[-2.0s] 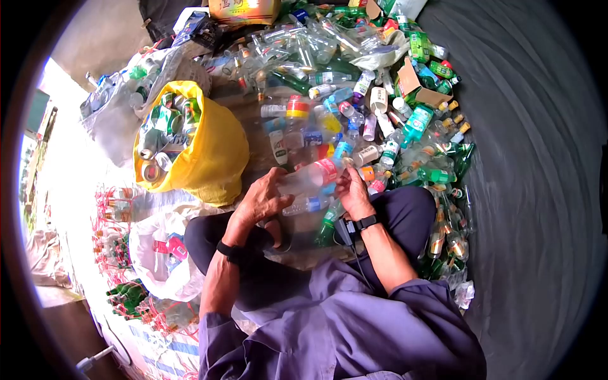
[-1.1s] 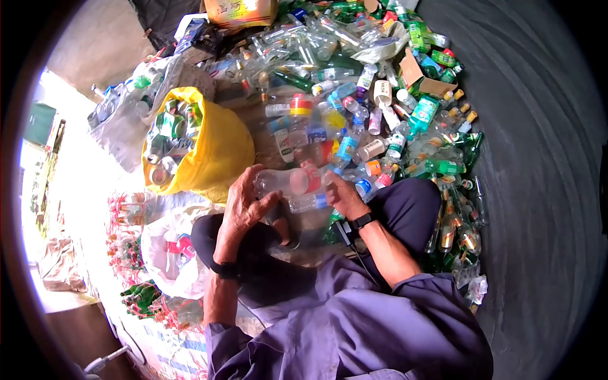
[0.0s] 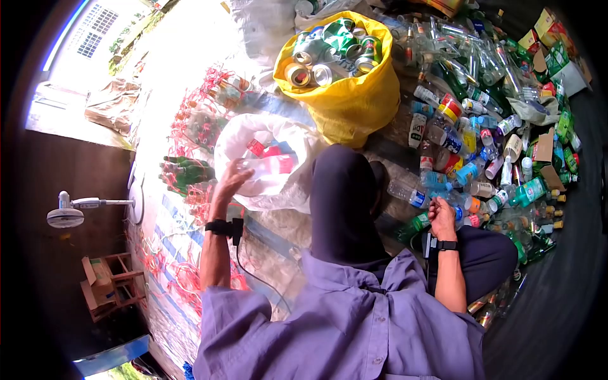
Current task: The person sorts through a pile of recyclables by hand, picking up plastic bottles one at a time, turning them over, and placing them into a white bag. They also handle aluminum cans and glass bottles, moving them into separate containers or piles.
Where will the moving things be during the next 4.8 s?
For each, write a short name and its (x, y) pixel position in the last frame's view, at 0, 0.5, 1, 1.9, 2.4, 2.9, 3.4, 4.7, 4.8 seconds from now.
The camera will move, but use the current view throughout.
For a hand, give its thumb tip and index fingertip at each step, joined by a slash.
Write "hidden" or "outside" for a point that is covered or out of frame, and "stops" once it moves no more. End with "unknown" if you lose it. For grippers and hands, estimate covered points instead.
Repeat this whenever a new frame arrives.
clear bottle with pink-red label: (267, 166) (280, 170) (276, 161) stops
clear water bottle with dark blue label: (457, 214) (457, 214) (457, 214) (450, 210) (445, 180) (469, 164) (464, 145) (465, 155) (466, 155)
left hand: (252, 169)/(246, 159) (272, 177)/(262, 180) (270, 180)/(266, 174) (441, 152)/(439, 154) (424, 188)/(434, 171) (441, 170)/(450, 144) (457, 142)/(449, 114) (460, 147)/(454, 116) (456, 143)/(448, 116)
right hand: (439, 194)/(434, 196) (440, 196)/(435, 199) (447, 202)/(444, 204) (439, 203)/(435, 210) (433, 184)/(425, 183) (484, 164)/(466, 169) (486, 154)/(478, 161) (480, 160)/(471, 168) (481, 160)/(474, 171)

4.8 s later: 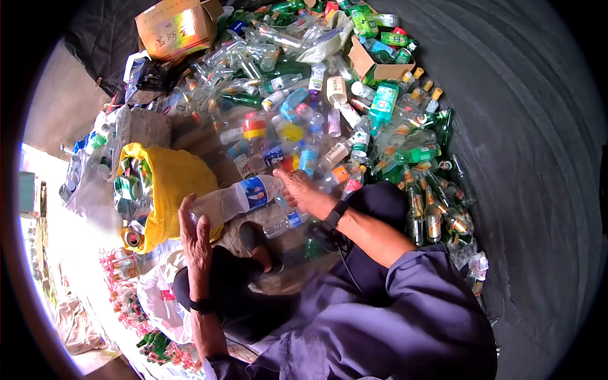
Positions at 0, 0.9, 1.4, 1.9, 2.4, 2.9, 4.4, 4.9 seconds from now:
clear water bottle with dark blue label: (236, 199) (241, 197) (241, 208) (242, 212) (239, 218) (235, 229) (236, 233) (235, 235)
left hand: (206, 214)/(194, 193) (215, 220)/(195, 196) (208, 225)/(210, 220) (225, 240)/(197, 214) (209, 236)/(204, 228) (217, 265)/(189, 242) (199, 260)/(213, 264) (224, 280)/(193, 256)
right hand: (272, 168)/(280, 178) (279, 161)/(282, 172) (272, 168)/(274, 163) (275, 164)/(279, 176) (271, 166)/(277, 176) (267, 173)/(278, 185) (266, 171)/(260, 181) (266, 173)/(271, 184)

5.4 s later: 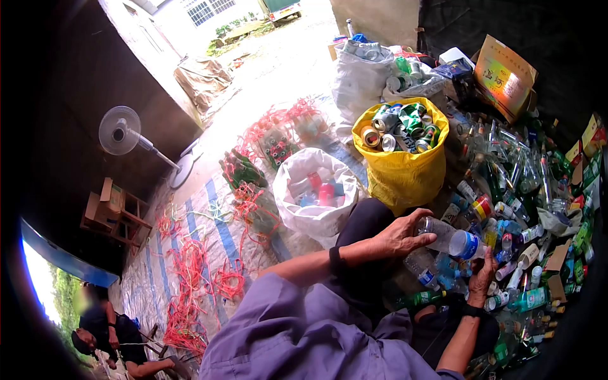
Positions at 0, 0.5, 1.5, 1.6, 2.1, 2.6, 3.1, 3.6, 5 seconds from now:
clear water bottle with dark blue label: (453, 240) (448, 243) (445, 235) (445, 233) (376, 150) (308, 190) (317, 185) stops
left hand: (434, 239)/(433, 213) (424, 252)/(438, 220) (420, 237)/(425, 207) (419, 237)/(425, 205) (346, 156)/(337, 131) (304, 200)/(300, 183) (308, 199)/(311, 182) (318, 178)/(319, 170) (453, 223)/(452, 225)
right hand: (491, 245)/(482, 243) (488, 243)/(480, 253) (486, 233)/(475, 236) (486, 231)/(476, 234) (476, 230)/(467, 230) (460, 234)/(455, 235) (453, 237)/(449, 239) (482, 252)/(479, 254) (423, 286)/(420, 290)

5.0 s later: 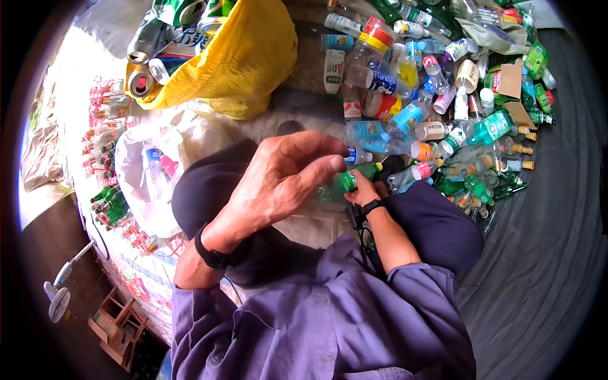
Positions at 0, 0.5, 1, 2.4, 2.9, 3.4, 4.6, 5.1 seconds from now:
green soda bottle with yellow cap: (350, 180) (364, 158) (370, 162) (143, 205) (148, 208) (149, 202) stops
clear water bottle with dark blue label: (351, 155) (351, 155) (351, 155) (351, 155) (351, 155) (351, 155) (351, 155) (338, 154)
left hand: (339, 162)/(341, 155) (334, 177)/(333, 145) (316, 190)/(328, 144) (147, 215)/(134, 206) (149, 216)/(145, 207) (156, 214)/(134, 214) (126, 228)/(120, 218) (265, 188)/(273, 173)
right hand: (352, 169)/(351, 172) (362, 154)/(356, 145) (426, 162)/(404, 144) (391, 159)/(385, 158) (380, 159)/(375, 162) (376, 160)/(373, 165) (401, 153)/(396, 152) (343, 165)/(346, 148)

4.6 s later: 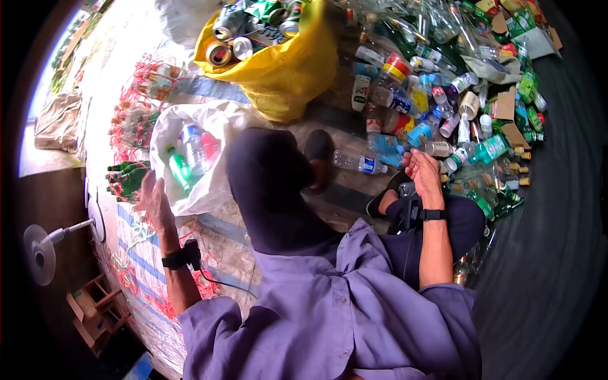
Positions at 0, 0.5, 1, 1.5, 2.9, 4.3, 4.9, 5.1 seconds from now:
clear water bottle with dark blue label: (359, 162) (359, 162) (357, 170) (348, 156) (387, 119) (384, 128) (382, 131) (388, 116)
left hand: (159, 176)/(154, 167) (345, 109)/(349, 105) (362, 110)/(362, 108) (368, 108)/(365, 110) (359, 109)/(346, 95) (374, 142)/(360, 106) (370, 150)/(356, 114) (358, 141)/(337, 97)
right hand: (416, 147)/(411, 148) (364, 169)/(367, 156) (371, 176)/(372, 167) (352, 165)/(361, 152) (433, 123)/(424, 117) (428, 117)/(418, 127) (427, 116)/(416, 125) (429, 114)/(416, 121)

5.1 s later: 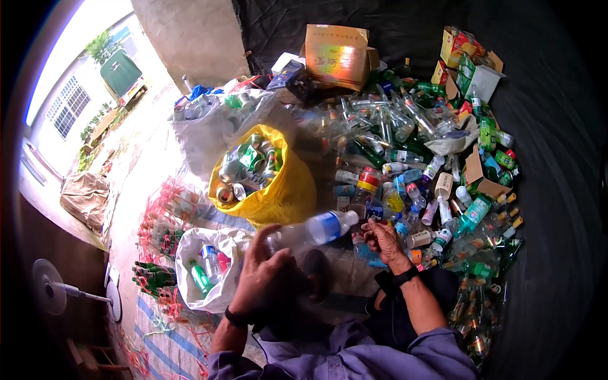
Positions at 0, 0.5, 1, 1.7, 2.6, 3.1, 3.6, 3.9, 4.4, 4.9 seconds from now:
clear water bottle with dark blue label: (312, 232) (190, 247) (179, 267) (197, 262) (199, 261) (200, 261) (200, 261) (200, 261) (200, 261) hidden
clear bottle with light blue label: (403, 228) (403, 228) (403, 228) (403, 228) (403, 228) (403, 228) (393, 229) (357, 220) (311, 225) (229, 227)
left hand: (290, 250)/(281, 227) (186, 261)/(172, 250) (184, 276)/(167, 271) (205, 266)/(192, 268) (216, 238)/(208, 227) (277, 226)/(277, 217) (328, 232)/(327, 230) (325, 230)/(320, 216) (307, 231)/(295, 207) (218, 237)/(207, 225)
right hand: (371, 218)/(365, 226) (364, 225)/(360, 233) (358, 230)/(358, 234) (350, 234)/(351, 240) (402, 227)/(401, 231) (393, 237)/(394, 242) (386, 236)/(391, 244) (352, 234)/(357, 231) (325, 239)/(328, 218) (352, 233)/(357, 221)

